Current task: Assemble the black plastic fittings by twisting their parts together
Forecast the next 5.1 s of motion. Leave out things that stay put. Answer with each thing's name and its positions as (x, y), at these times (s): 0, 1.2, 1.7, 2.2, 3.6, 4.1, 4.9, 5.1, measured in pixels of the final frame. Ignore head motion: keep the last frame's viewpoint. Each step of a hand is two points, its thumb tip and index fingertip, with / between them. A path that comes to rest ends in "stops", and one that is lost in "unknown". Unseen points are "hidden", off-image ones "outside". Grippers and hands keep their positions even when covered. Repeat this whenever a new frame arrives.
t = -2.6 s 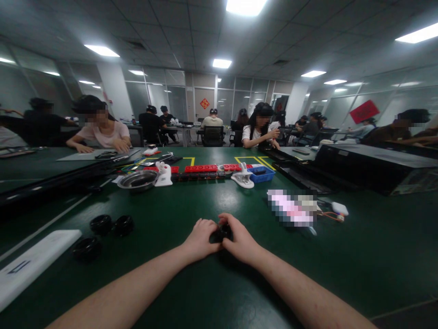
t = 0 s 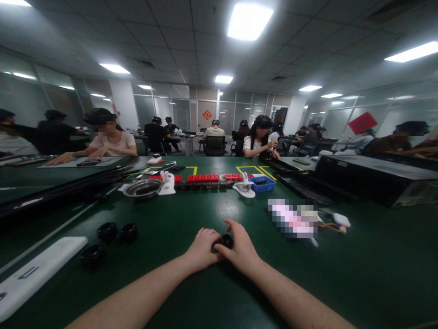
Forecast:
right hand: (220, 246)/(224, 221) (222, 244)/(223, 221) (225, 244)/(223, 224) (224, 244)/(225, 223) (229, 247)/(222, 226) (228, 246)/(221, 228) (224, 245)/(225, 226) (228, 248)/(220, 232)

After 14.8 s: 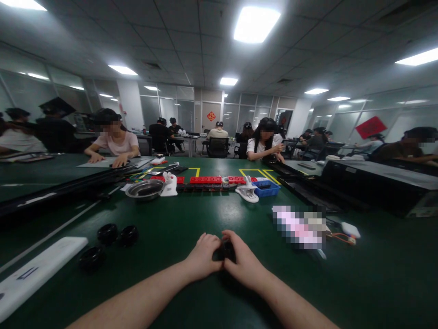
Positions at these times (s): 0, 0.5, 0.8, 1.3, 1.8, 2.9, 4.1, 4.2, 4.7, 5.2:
left hand: (226, 264)/(224, 253) (227, 263)/(225, 252) (227, 264)/(225, 253) (227, 264)/(225, 253) (228, 265)/(225, 253) (227, 265)/(225, 254) (224, 257)/(223, 247) stops
right hand: (230, 258)/(223, 233) (231, 256)/(225, 228) (226, 252)/(227, 226) (226, 250)/(225, 231) (226, 248)/(228, 231) (224, 252)/(226, 233) (229, 252)/(219, 231) (225, 249)/(221, 228) (229, 252)/(220, 231) (228, 252)/(220, 233)

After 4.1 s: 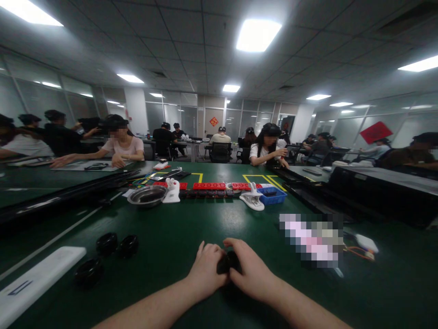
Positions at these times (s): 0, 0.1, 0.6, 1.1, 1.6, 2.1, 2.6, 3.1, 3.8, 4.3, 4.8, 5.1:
right hand: (235, 268)/(223, 244) (229, 264)/(225, 241) (234, 268)/(224, 244) (233, 268)/(224, 246) (231, 267)/(225, 245) (231, 267)/(226, 243) (230, 264)/(228, 242) (230, 264)/(228, 243) (232, 267)/(223, 245) (229, 258)/(234, 238) (234, 263)/(229, 242) (232, 268)/(224, 247)

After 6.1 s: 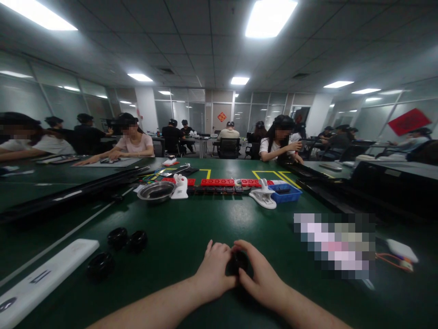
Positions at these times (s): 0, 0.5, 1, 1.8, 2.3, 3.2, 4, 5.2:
black plastic ring nut: (233, 265) (234, 265) (232, 265) (230, 264) (231, 266) (161, 278) (123, 270) (122, 264)
black plastic fitting body: (242, 260) (244, 260) (243, 261) (242, 261) (244, 263) (248, 249) (247, 257) (235, 283)
left hand: (239, 277)/(239, 260) (239, 277)/(237, 263) (239, 276)/(238, 261) (238, 276)/(239, 260) (236, 274)/(238, 260) (169, 283)/(163, 271) (140, 275)/(114, 295) (120, 243)/(111, 233)
right hand: (243, 268)/(236, 243) (245, 268)/(237, 240) (245, 269)/(236, 243) (241, 269)/(235, 244) (242, 274)/(234, 247) (243, 248)/(245, 234) (242, 258)/(240, 242) (234, 288)/(222, 275)

